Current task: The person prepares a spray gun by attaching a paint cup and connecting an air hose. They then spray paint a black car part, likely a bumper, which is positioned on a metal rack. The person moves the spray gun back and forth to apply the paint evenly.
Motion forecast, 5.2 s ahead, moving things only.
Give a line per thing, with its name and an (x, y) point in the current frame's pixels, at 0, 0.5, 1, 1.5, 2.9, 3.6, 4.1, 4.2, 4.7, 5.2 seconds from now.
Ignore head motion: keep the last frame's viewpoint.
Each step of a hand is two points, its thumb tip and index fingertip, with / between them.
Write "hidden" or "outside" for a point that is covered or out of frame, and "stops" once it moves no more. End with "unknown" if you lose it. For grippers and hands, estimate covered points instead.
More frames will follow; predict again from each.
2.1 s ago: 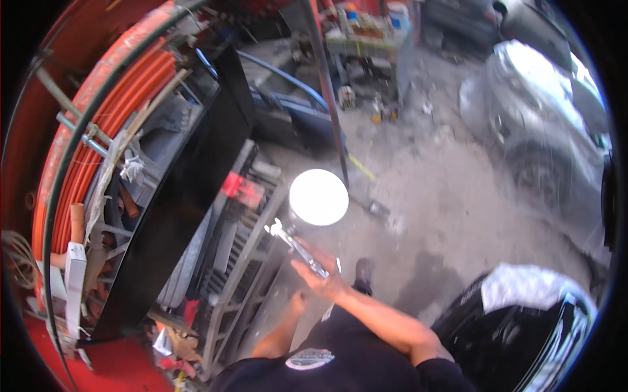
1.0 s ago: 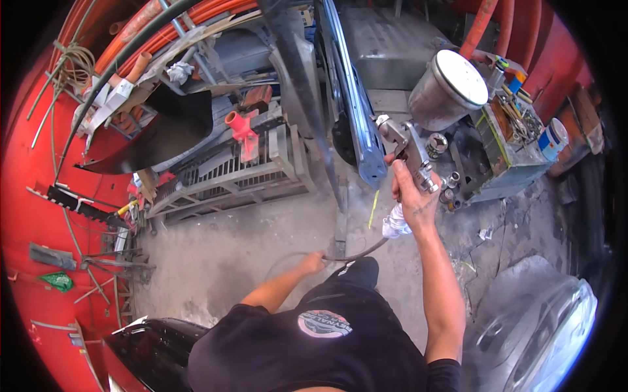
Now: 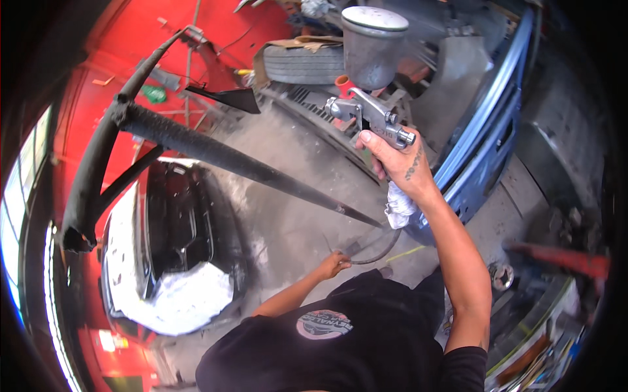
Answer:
silver spray gun with paint cup: (371, 106) (347, 80) (327, 60) (337, 90) (329, 75) (335, 75) (291, 53) (319, 75) (341, 120) (316, 102)
dark air hose: (376, 259) (395, 246) (407, 228) (414, 235) (419, 233) (422, 245) (401, 239) (407, 248) (400, 268) (371, 241)
left hand: (351, 266)/(349, 260) (369, 286)/(365, 284) (381, 275)/(378, 273) (392, 292)/(387, 291) (395, 286)/(391, 284) (397, 280)/(393, 275) (385, 277)/(381, 273) (384, 285)/(379, 282) (374, 308)/(371, 306) (371, 300)/(364, 299)
right hand: (362, 135)/(365, 146) (350, 96)/(351, 113) (331, 75)/(336, 90) (338, 102)/(342, 116) (333, 92)/(332, 101) (334, 91)/(341, 106) (291, 79)/(299, 97) (319, 97)/(326, 112) (339, 137)/(342, 148) (311, 116)/(313, 126)

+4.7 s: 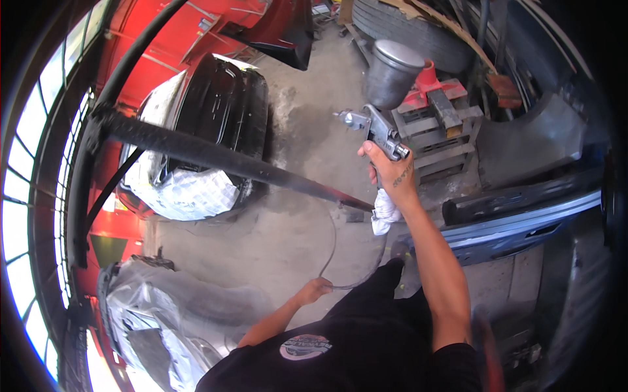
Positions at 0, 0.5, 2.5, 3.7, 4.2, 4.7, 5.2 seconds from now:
silver spray gun with paint cup: (381, 124) (374, 80) (387, 101) (356, 139) (357, 244) (278, 235) (235, 203)
dark air hose: (361, 282) (353, 243) (375, 263) (342, 274) (317, 292) (285, 256) (238, 197)
left hand: (330, 290)/(330, 286) (330, 285)/(327, 278) (338, 290)/(338, 281) (321, 272)/(321, 264) (304, 269)/(304, 262) (284, 223)/(287, 217) (251, 157)/(255, 148)
right hand: (366, 143)/(366, 154) (361, 93)/(360, 104) (380, 119)/(384, 129) (332, 172)/(338, 170) (332, 263)/(347, 247) (271, 245)/(275, 238) (235, 204)/(241, 206)

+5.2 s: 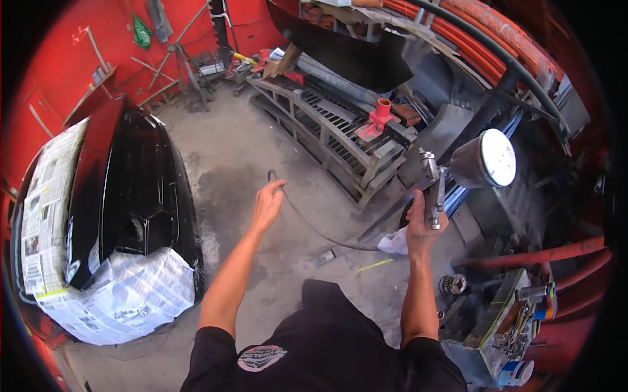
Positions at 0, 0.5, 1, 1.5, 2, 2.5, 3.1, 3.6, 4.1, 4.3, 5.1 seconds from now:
silver spray gun with paint cup: (439, 180) (386, 152) (342, 119) (345, 142) (357, 149) (341, 141) (350, 157) (330, 133) (354, 166) (355, 167) (330, 150)
dark air hose: (319, 233) (284, 181) (270, 150) (274, 143) (299, 149) (300, 170) (310, 171) (306, 177) (312, 184) (310, 188) (306, 174)
left hand: (282, 193)/(283, 182) (270, 149)/(271, 144) (262, 144)/(266, 137) (266, 140)/(270, 136) (284, 151)/(286, 149) (293, 170)/(295, 170) (301, 175)/(304, 174) (296, 181)/(299, 179) (305, 184)/(309, 184) (306, 183)/(312, 182) (339, 151)/(347, 137)
right hand: (418, 194)/(419, 195) (364, 159)/(365, 160) (322, 125)/(325, 127) (328, 140)/(329, 143) (344, 145)/(349, 147) (331, 141)/(339, 141) (345, 150)/(347, 151) (322, 138)/(329, 133) (348, 160)/(351, 162) (346, 164)/(349, 166) (326, 158)/(334, 154)

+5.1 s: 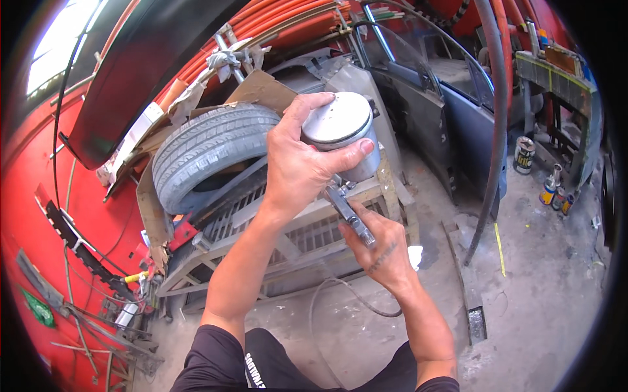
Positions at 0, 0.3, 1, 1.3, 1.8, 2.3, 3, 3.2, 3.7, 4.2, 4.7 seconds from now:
silver spray gun with paint cup: (339, 194) (341, 199) (400, 104) (384, 85) (373, 84) (425, 68) (374, 120) (395, 105) (416, 69) (342, 98) (223, 189)
dark air hose: (363, 301) (368, 282) (395, 252) (393, 239) (406, 236) (414, 241) (402, 267) (411, 261) (422, 253) (381, 256) (353, 283)
left hand: (366, 146)/(337, 101) (354, 136)/(327, 104) (289, 252)/(273, 227) (295, 320)/(293, 311) (305, 350)/(305, 347) (327, 248)/(329, 241) (379, 195)/(382, 179) (390, 188)/(393, 173) (388, 188)/(379, 156) (327, 292)/(331, 287) (326, 321)/(331, 322)
right hand: (346, 230)/(350, 201) (347, 233)/(351, 204) (384, 133)/(393, 110) (366, 114)/(367, 95) (365, 117)/(365, 93) (401, 101)/(399, 86) (374, 158)/(371, 131) (387, 147)/(382, 126) (407, 107)/(400, 96) (330, 138)/(338, 108) (240, 213)/(238, 183)

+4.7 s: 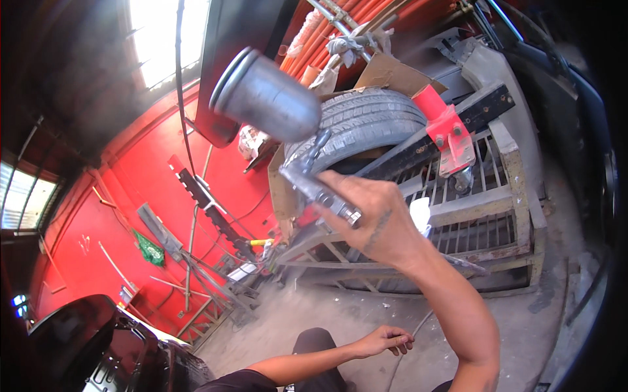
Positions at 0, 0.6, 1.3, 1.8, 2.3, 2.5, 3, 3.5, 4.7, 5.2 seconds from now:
silver spray gun with paint cup: (309, 181) (306, 152) (302, 160) (254, 188) (241, 196) (256, 190) (247, 187) (219, 193) (118, 48) (203, 193)
dark air hose: (424, 319) (363, 310) (304, 287) (269, 291) (250, 273) (275, 270) (264, 272) (244, 258) (360, 334) (250, 262)
left hand: (407, 338)/(412, 341) (371, 339)/(377, 345) (347, 328)/(350, 325) (348, 327)/(352, 323) (349, 324)/(355, 319) (356, 325)/(363, 319) (378, 324)/(384, 319) (380, 322)/(387, 319) (369, 316)/(374, 311) (366, 318)/(372, 313)
right hand: (326, 208)/(327, 177) (306, 185)/(314, 157) (294, 184)/(300, 172) (258, 201)/(255, 190) (244, 205)/(242, 198) (266, 203)/(271, 203) (253, 198)/(255, 193) (224, 200)/(223, 193) (206, 63)/(240, 42) (219, 205)/(230, 208)

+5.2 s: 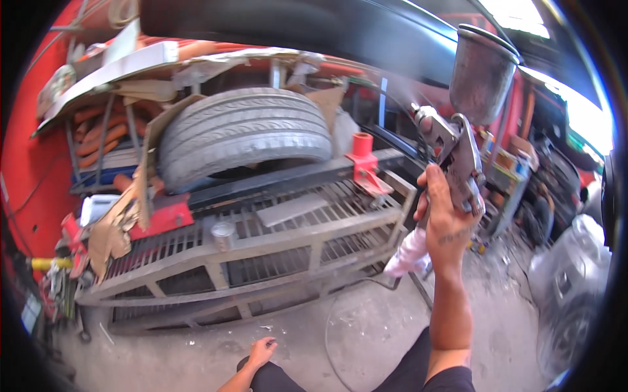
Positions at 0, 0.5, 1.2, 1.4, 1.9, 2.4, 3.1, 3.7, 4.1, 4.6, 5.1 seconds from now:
silver spray gun with paint cup: (459, 147) (161, 53) (478, 123) (508, 141) (543, 128) (507, 103) outside (512, 83) (538, 106) (526, 79) outside
dark air hose: (368, 281) (253, 319) (383, 304) (416, 299) (437, 286) (411, 295) (240, 317) (418, 287) (445, 273) (438, 278) (318, 305)
right hand: (433, 169)/(427, 179) (141, 102)/(162, 102) (452, 144)/(445, 156) (490, 154)/(481, 167) (530, 131)/(527, 143) (486, 119)/(479, 131) (107, 16)/(133, 40) (495, 96)/(489, 105) (527, 108)/(523, 121) (511, 84)/(507, 100) outside

